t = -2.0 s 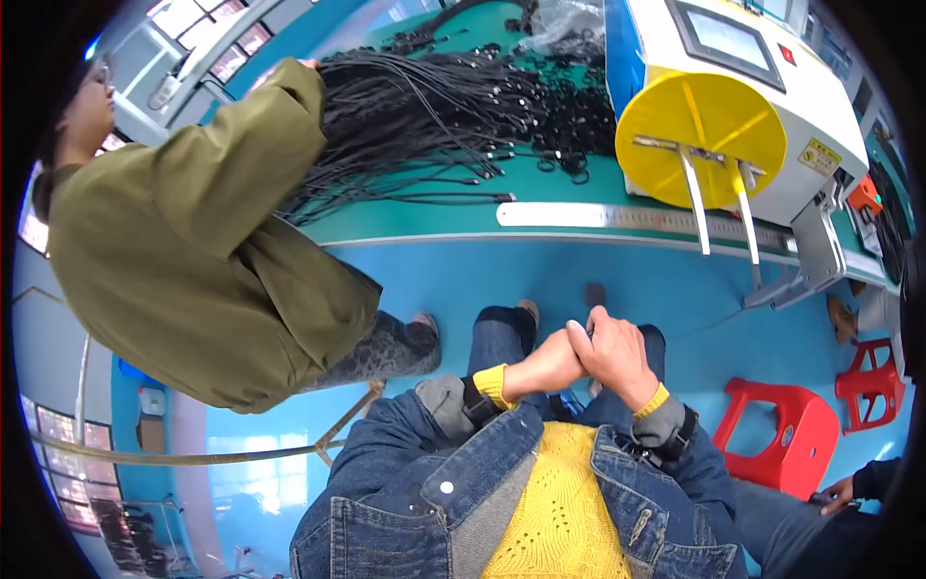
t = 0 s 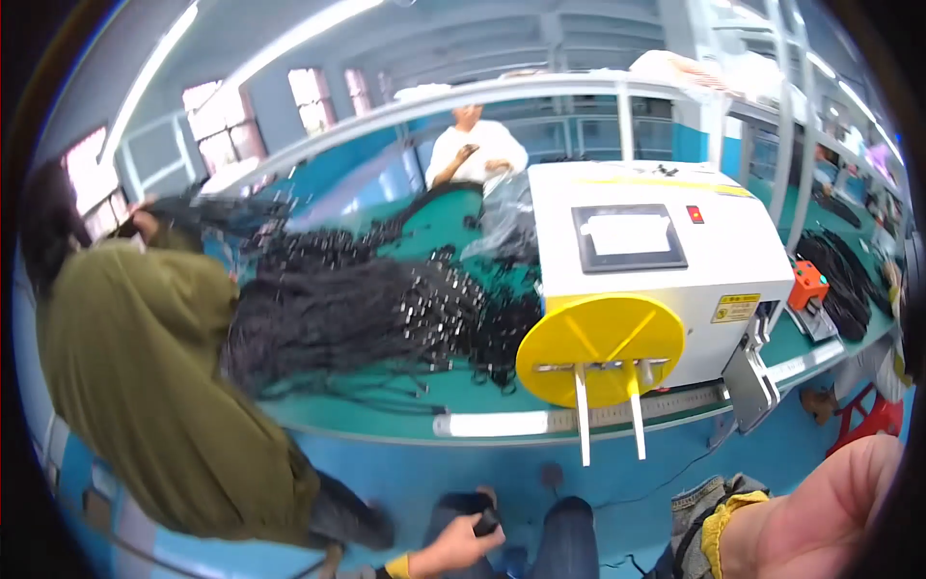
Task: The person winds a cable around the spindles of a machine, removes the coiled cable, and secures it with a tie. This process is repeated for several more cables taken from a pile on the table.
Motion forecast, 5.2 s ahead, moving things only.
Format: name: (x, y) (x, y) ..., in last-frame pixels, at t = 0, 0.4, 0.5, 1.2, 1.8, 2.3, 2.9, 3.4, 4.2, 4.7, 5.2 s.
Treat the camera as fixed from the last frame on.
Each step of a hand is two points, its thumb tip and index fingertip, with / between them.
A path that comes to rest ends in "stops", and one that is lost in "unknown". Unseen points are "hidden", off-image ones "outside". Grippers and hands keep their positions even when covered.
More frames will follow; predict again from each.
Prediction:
coiled black cable: (486, 523) (490, 493) (487, 492) (399, 447) hidden hidden hidden hidden hidden hidden hidden
black USB cable: hidden hidden hidden hidden hidden hidden hidden hidden (340, 503) (399, 514) (498, 519)
left hand: (507, 536)/(500, 537) (504, 506)/(497, 512) (502, 507)/(496, 513) (410, 462)/(399, 471) (332, 339)/(333, 336) (346, 380)/(344, 376) (312, 393)/(311, 394) (284, 360)/(283, 365) (398, 518)/(385, 521) (394, 497)/(405, 498) (468, 545)/(471, 557)

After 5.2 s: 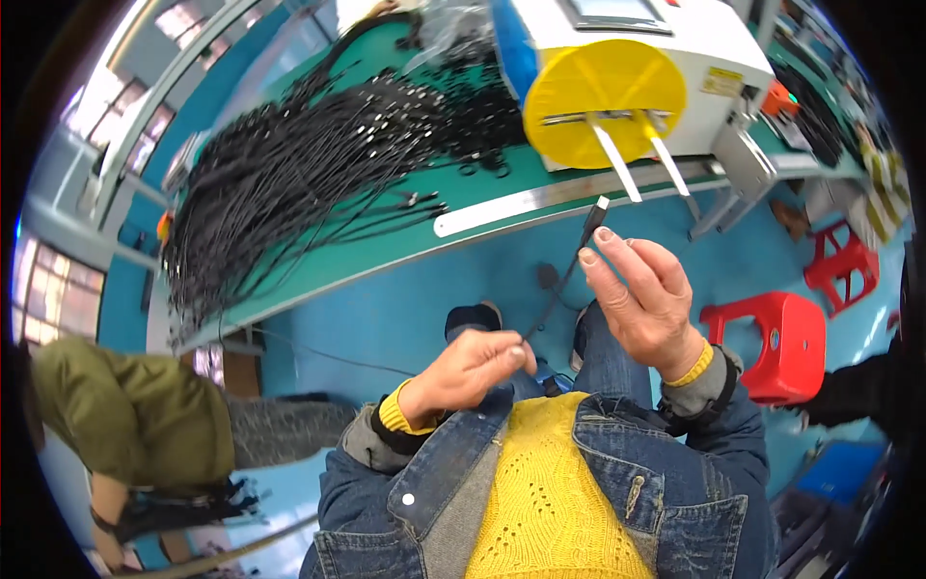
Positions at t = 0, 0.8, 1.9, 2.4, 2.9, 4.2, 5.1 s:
black USB cable: (550, 307) (606, 145) (588, 123) (608, 141) (622, 157) (640, 162) (641, 169)
left hand: (524, 351)/(529, 367) (571, 159)/(572, 147) (558, 159)/(562, 140) (564, 180)/(565, 155) (585, 196)/(592, 163) (643, 196)/(640, 180) (646, 188)/(621, 148)
right hand: (606, 276)/(596, 254) (641, 159)/(649, 148) (638, 326)/(640, 325) (630, 332)/(631, 332) (630, 325)/(630, 326) (636, 190)/(651, 125) (625, 191)/(645, 144)

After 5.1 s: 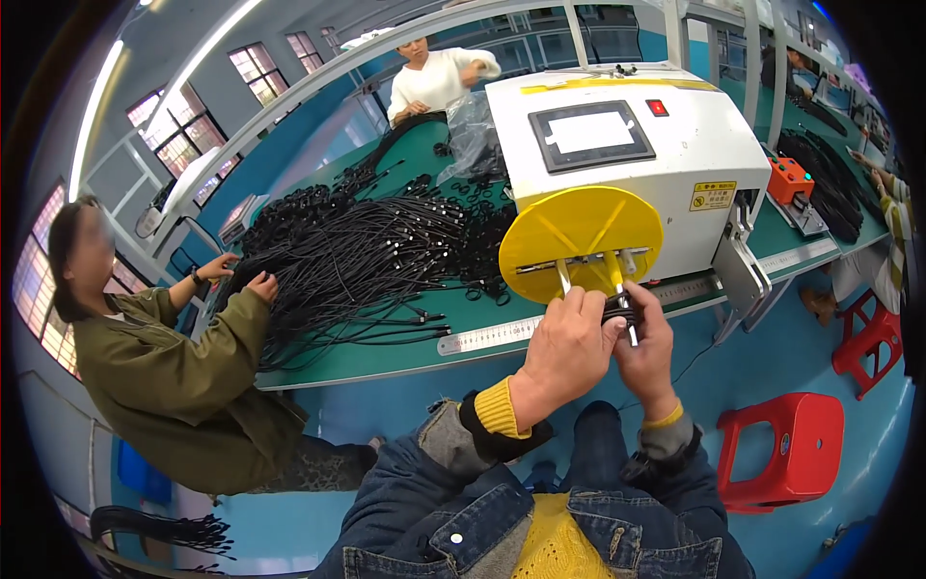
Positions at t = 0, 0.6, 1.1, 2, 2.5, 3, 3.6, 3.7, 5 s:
black USB cable: (616, 308) (624, 316) (594, 427) (520, 446) (517, 431) (505, 436) (449, 331) (447, 319) (449, 278)
left hand: (616, 329)/(596, 290) (609, 337)/(600, 320) (592, 439)/(579, 429) (544, 435)/(541, 453) (532, 445)/(533, 452) (521, 454)/(517, 455) (470, 335)/(474, 344) (471, 324)/(474, 332) (484, 285)/(477, 289)
right hand: (600, 330)/(628, 279) (609, 326)/(632, 298) (592, 429)/(604, 418) (536, 429)/(537, 422) (529, 427)/(521, 423) (512, 433)/(505, 422) (512, 304)/(512, 299) (506, 308)/(506, 303) (511, 305)/(509, 309)

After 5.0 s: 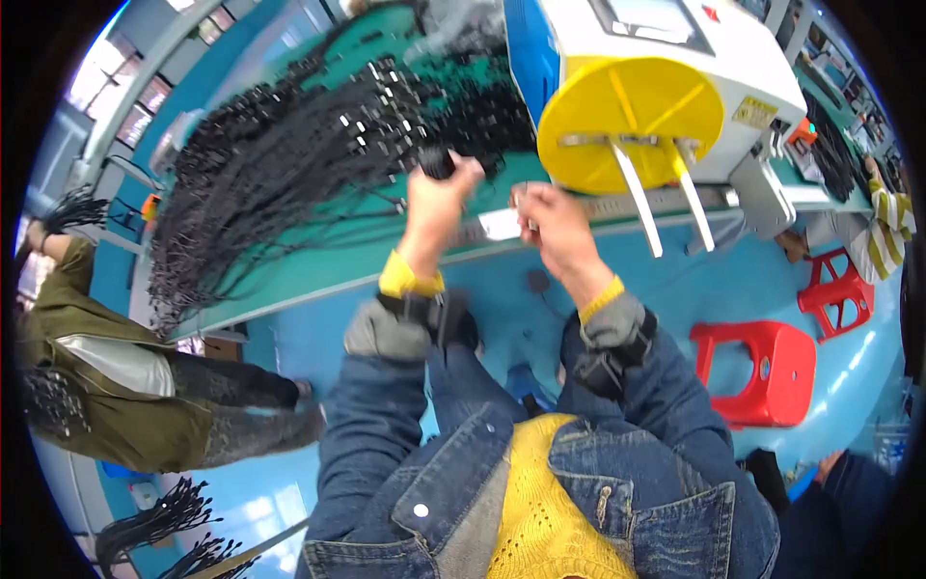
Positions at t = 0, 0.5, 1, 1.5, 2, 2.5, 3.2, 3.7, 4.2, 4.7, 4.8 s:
black USB cable: (435, 162) (497, 298) (539, 345) (542, 358) (543, 354) hidden hidden hidden hidden hidden hidden
black USB cable: hidden hidden hidden hidden hidden hidden hidden hidden (308, 270) (392, 421) (389, 395)
black elastic tie: hidden (540, 310) (565, 352) hidden hidden hidden hidden hidden hidden hidden hidden
left hand: (480, 171)/(471, 175) (527, 303)/(528, 306) (563, 362)/(553, 367) (563, 385)/(572, 336) (525, 342)/(564, 344) (550, 370)/(547, 365) (283, 238)/(277, 230) (293, 179)/(294, 173) (296, 278)/(303, 265) (580, 430)/(584, 429) (613, 398)/(616, 391)
right hand: (517, 196)/(512, 200) (550, 316)/(542, 323) (577, 351)/(565, 331) (557, 382)/(555, 363) (569, 305)/(562, 320) (509, 350)/(528, 341) (537, 361)/(546, 372) (538, 365)/(544, 372) (559, 343)/(561, 304) (652, 348)/(641, 330) (691, 339)/(685, 320)

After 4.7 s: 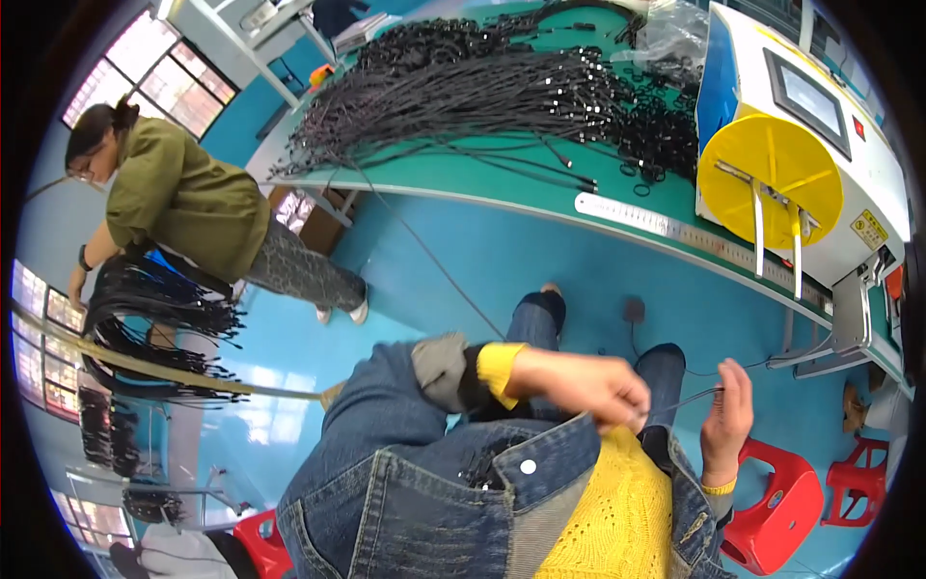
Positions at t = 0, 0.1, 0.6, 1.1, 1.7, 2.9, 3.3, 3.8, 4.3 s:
black USB cable: (485, 318) (497, 294) (780, 243) (776, 199) (770, 204) (787, 253) (773, 242) (781, 251) (714, 339)
left hand: (640, 405)/(641, 411) (681, 390)/(684, 389) (755, 240)/(761, 232) (754, 199)/(752, 194) (741, 200)/(742, 188) (772, 261)/(790, 219) (762, 247)/(765, 197) (775, 259)/(766, 243) (709, 347)/(692, 333)
right hand: (722, 382)/(723, 357) (756, 391)/(760, 367) (801, 283)/(809, 271) (777, 255)/(779, 255) (708, 372)/(705, 372) (767, 280)/(790, 267) (762, 263)/(801, 226) (769, 256)/(796, 244) (712, 341)/(727, 330)

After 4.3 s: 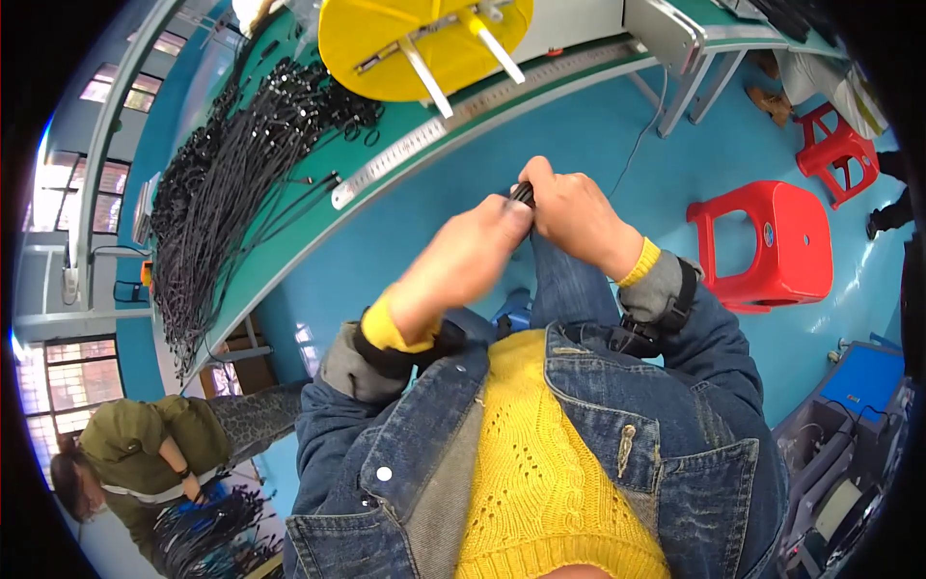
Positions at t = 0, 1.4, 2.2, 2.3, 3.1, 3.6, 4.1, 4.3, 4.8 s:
black USB cable: (522, 195) (480, 277) (465, 283) (470, 281) (472, 277) (359, 243) (401, 249) (416, 243) (441, 268)
black elastic tie: hidden hidden hidden hidden hidden hidden (432, 249) (454, 273) (440, 281)
left hand: (515, 211)/(495, 213) (488, 256)/(501, 285) (484, 279)/(488, 298) (483, 281)/(488, 298) (491, 296)/(484, 304) (388, 241)/(385, 240) (426, 248)/(428, 252) (439, 250)/(441, 251) (467, 291)/(467, 273)
right hand: (529, 196)/(532, 174) (482, 262)/(482, 257) (476, 271)/(470, 259) (475, 277)/(470, 266) (477, 269)/(476, 257) (375, 154)/(380, 146) (439, 251)/(439, 259) (463, 269)/(455, 276) (456, 289)/(429, 256)

